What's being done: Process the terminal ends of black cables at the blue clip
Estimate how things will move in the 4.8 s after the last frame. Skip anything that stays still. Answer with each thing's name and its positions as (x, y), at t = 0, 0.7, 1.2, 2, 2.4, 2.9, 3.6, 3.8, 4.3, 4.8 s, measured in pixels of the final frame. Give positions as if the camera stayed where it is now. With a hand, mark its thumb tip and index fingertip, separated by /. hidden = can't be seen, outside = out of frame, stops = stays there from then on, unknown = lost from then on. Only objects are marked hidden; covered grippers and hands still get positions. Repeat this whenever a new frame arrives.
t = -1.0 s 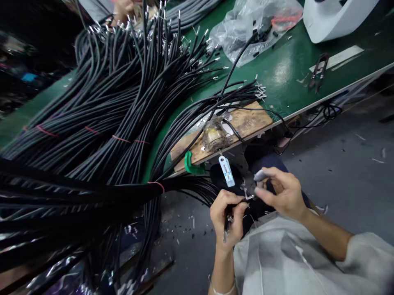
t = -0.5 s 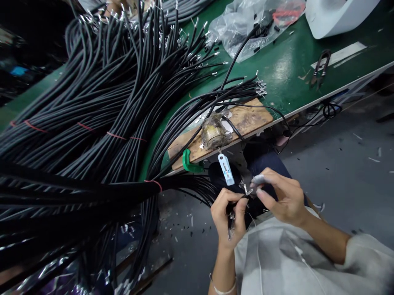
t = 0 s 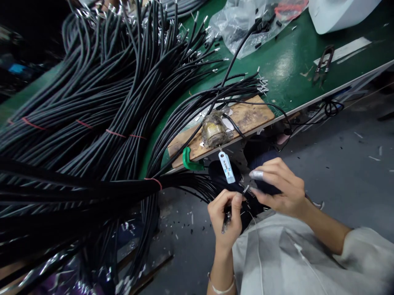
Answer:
black cable with stripped ends: (228, 213) (234, 214) (227, 213) (217, 205) (221, 210) (214, 205) (226, 218) (225, 218) (233, 211) (234, 207)
left hand: (238, 194)/(244, 204) (247, 202)/(251, 210) (240, 197)/(242, 217) (230, 191)/(229, 195) (235, 194)/(236, 197) (193, 211)/(233, 192) (239, 198)/(240, 197) (239, 195)/(239, 197) (251, 201)/(252, 203) (245, 189)/(246, 195)
right hand: (251, 189)/(249, 178) (248, 196)/(255, 200) (244, 209)/(249, 212) (225, 155)/(223, 171) (244, 153)/(235, 173) (268, 164)/(267, 162) (241, 187)/(244, 199) (239, 185)/(237, 193) (243, 180)/(249, 188) (251, 183)/(251, 187)

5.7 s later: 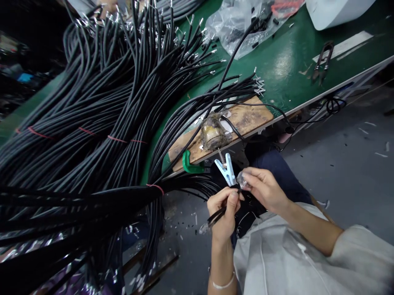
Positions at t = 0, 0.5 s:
left hand: (236, 191)/(242, 200) (234, 195)/(239, 209)
right hand: (245, 172)/(240, 180) (236, 201)/(240, 206)

